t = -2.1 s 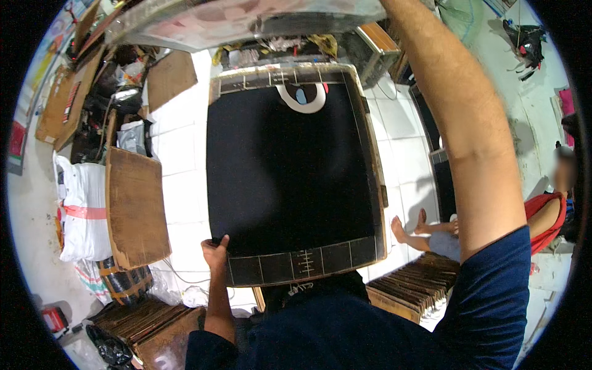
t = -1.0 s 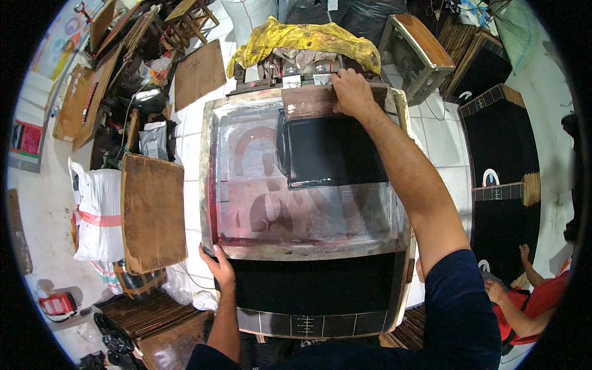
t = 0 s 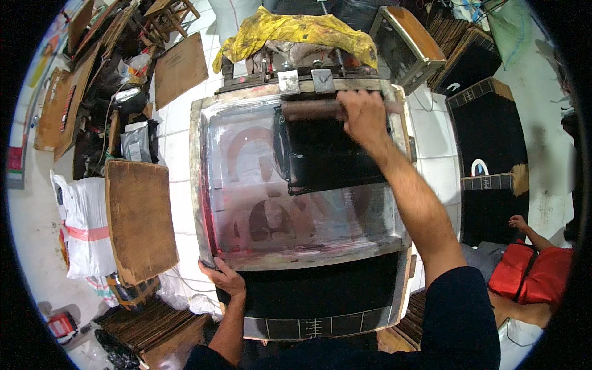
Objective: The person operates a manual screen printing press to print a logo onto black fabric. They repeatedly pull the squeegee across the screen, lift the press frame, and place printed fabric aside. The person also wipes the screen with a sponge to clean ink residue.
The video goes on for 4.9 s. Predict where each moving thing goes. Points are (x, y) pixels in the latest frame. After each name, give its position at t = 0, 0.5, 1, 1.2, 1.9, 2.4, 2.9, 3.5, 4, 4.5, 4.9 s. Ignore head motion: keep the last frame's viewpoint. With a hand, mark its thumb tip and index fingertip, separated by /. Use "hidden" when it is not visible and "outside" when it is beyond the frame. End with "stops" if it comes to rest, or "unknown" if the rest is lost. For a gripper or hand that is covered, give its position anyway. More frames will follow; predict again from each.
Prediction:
screen printing frame: (300, 176) (300, 175) (301, 172) (302, 172) (299, 175) (301, 173) (300, 171) (297, 176) (302, 176) (298, 194) (265, 27)
wooden squeegee: (339, 109) (348, 167) (350, 181) (352, 183) (339, 103) (349, 180) (355, 177) (346, 144) (342, 97) (342, 97) hidden
left hand: (215, 259)/(199, 260) (217, 257)/(199, 257) (245, 262)/(195, 250) (243, 261)/(194, 249) (239, 263)/(194, 253) (246, 261)/(196, 252) (235, 264)/(190, 252) (234, 269)/(190, 253) (235, 268)/(187, 252) (167, 241)/(140, 230) (259, 308)/(263, 309)
right hand: (346, 116)/(343, 103) (355, 178)/(350, 158) (356, 183)/(347, 171) (356, 182)/(348, 171) (338, 111)/(337, 96) (354, 188)/(349, 173) (359, 171)/(354, 162) (353, 147)/(348, 129) (359, 153)/(363, 136) (483, 138)/(476, 98) unknown

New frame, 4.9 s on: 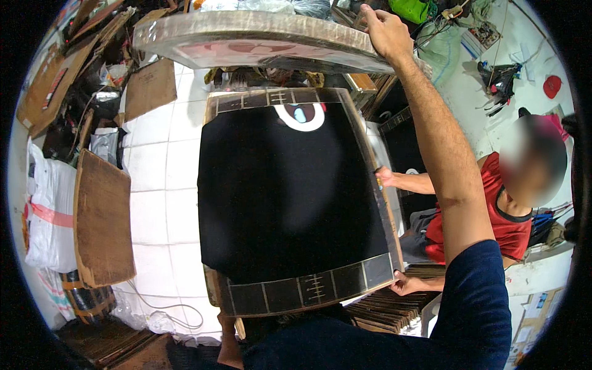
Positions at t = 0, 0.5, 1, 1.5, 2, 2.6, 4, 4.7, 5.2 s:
screen printing frame: (278, 46) (271, 44) (280, 47) (267, 40) (272, 46) (281, 38) (273, 153) stops
board with black fabric: hidden (196, 233) (143, 247) (87, 261) (240, 210) (274, 202) (284, 194) stops
left hand: (227, 306)/(231, 308) (206, 301)/(205, 302) (122, 322)/(124, 327) unknown
right hand: (365, 10)/(371, 15) (365, 6)/(369, 12) (365, 0)/(368, 9) (364, 3)/(364, 5) (365, 10)/(366, 15) outside/(371, 8) (296, 121)/(305, 96) (296, 114)/(297, 104) (298, 112)/(296, 102)

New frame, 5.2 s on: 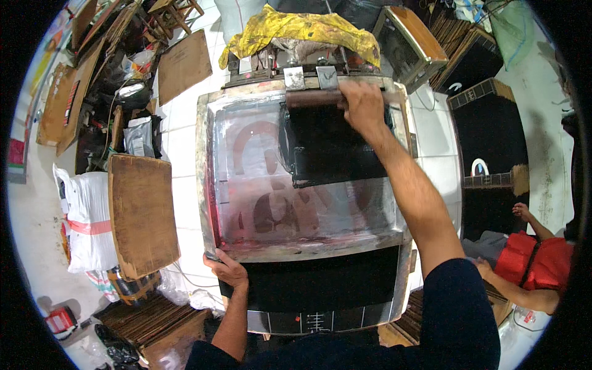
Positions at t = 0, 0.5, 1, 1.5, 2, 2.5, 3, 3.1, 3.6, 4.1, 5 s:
screen printing frame: (303, 170) (307, 167) (311, 171) (310, 167) (314, 173) (305, 100) (335, 10) (335, 2) outside (296, 3) (291, 13)
wooden squeegee: (342, 97) (374, 200) (444, 259) (411, 172) (411, 218) stops
board with black fabric: hidden hidden hidden hidden hidden hidden hidden hidden (214, 258) (109, 305) (255, 230)
left hand: (216, 250)/(205, 251) (218, 246)/(204, 249) (239, 255)/(194, 245) (233, 259)/(191, 248) (236, 259)/(188, 244) (173, 239)/(149, 229) (271, 304)/(267, 301) (271, 304)/(268, 301) (195, 299)/(197, 301) outside (191, 298)/(199, 306)
right hand: (346, 105)/(343, 91) (357, 183)/(353, 167) (359, 161)/(356, 152) (352, 148)/(349, 129) (356, 145)/(360, 126) (426, 142)/(432, 134) outside outside outside outside outside

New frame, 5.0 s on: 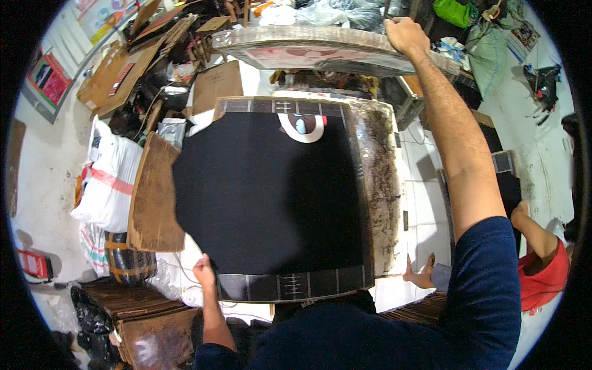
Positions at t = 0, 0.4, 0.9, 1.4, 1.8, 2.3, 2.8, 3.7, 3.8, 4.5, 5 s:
screen printing frame: (324, 54) (326, 52) (329, 49) (336, 71) (333, 139) (319, 154) (320, 157) (321, 160) (321, 160) (323, 151) (323, 152)
wooden squeegee: (363, 56) (363, 56) (363, 56) (363, 56) (363, 56) (353, 95) (352, 94) (352, 105) (353, 108) (361, 132) (359, 133)
board with black fabric: (279, 196) (327, 194) (327, 191) (331, 189) (333, 183) stops
left hand: (205, 253)/(210, 264) (259, 250)/(248, 255) (257, 243)/(239, 242) (260, 220)/(236, 212) (243, 184)/(259, 185) (250, 201)/(233, 202) (250, 202)/(233, 202) (251, 201)/(234, 203) (251, 201)/(234, 203) (270, 207)/(234, 188) (267, 204)/(230, 187)
right hand: (389, 22)/(392, 21) (386, 20)/(394, 21) (387, 9)/(397, 18) (387, 49)/(387, 52) (364, 171)/(367, 162) (349, 104)/(352, 86) (352, 110)/(351, 102) (354, 120)/(353, 109) (355, 125)/(354, 113) (360, 145)/(358, 137) (358, 146)/(357, 133)

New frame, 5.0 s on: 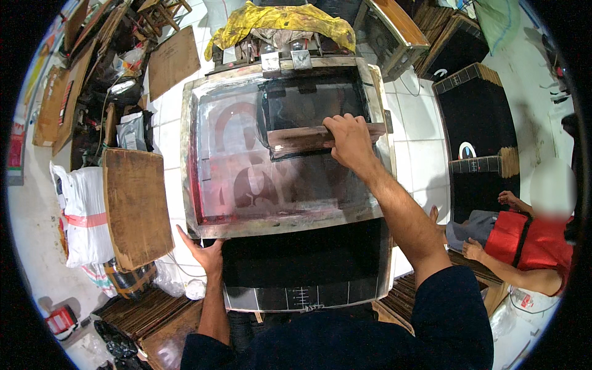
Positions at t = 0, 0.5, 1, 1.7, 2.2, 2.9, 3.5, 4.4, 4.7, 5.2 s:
screen printing frame: (285, 148) (284, 148) (281, 137) (252, 9) (250, 11) outside (227, 19) (248, 5) outside (251, 3)
wooden squeegee: (326, 138) (310, 67) (318, 55) stops
board with black fabric: hidden hidden hidden hidden (224, 214) (97, 299) (275, 202) (292, 196) (295, 192) (295, 188)
left hand: (222, 233)/(178, 223) (223, 237)/(172, 225) (183, 220)/(125, 212) (263, 288)/(261, 287) (224, 283)/(226, 283) outside (212, 280)/(207, 289) (221, 261)/(205, 261) (226, 262)/(211, 261) (224, 257)/(214, 255)
right hand: (329, 142)/(326, 125) (314, 67)/(312, 50) (353, 179)/(370, 159) outside outside outside outside outside outside outside

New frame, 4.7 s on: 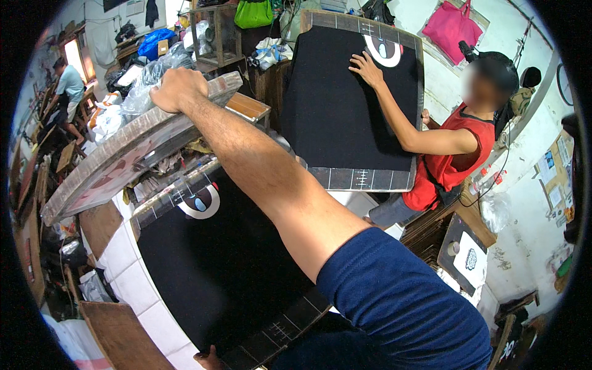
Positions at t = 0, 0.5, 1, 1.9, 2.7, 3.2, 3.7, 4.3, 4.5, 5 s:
screen printing frame: (134, 153) (137, 155) (175, 217) (204, 242) (205, 241) (204, 242) (205, 243) (203, 239) stops
wooden squeegee: (171, 166) (171, 166) (171, 166) (194, 183) (206, 207) (203, 199) (195, 185) (217, 218) (217, 218) (211, 206)
left hand: (214, 344)/(205, 352) (214, 345)/(206, 349) (128, 301)/(136, 286) (179, 322)/(171, 329) (180, 323)/(172, 330) (179, 323)/(172, 331) (178, 323)/(171, 332) (201, 315)/(166, 324) (203, 315)/(165, 321) (195, 322)/(162, 321)
right hand: (156, 93)/(172, 88) (157, 91)/(175, 83) (215, 192)/(219, 189) (194, 188)/(190, 179) (210, 206)/(205, 205) (211, 204)/(204, 197) (197, 190)/(192, 183) (224, 220)/(218, 217) (222, 221)/(217, 219) (217, 210)/(208, 202)

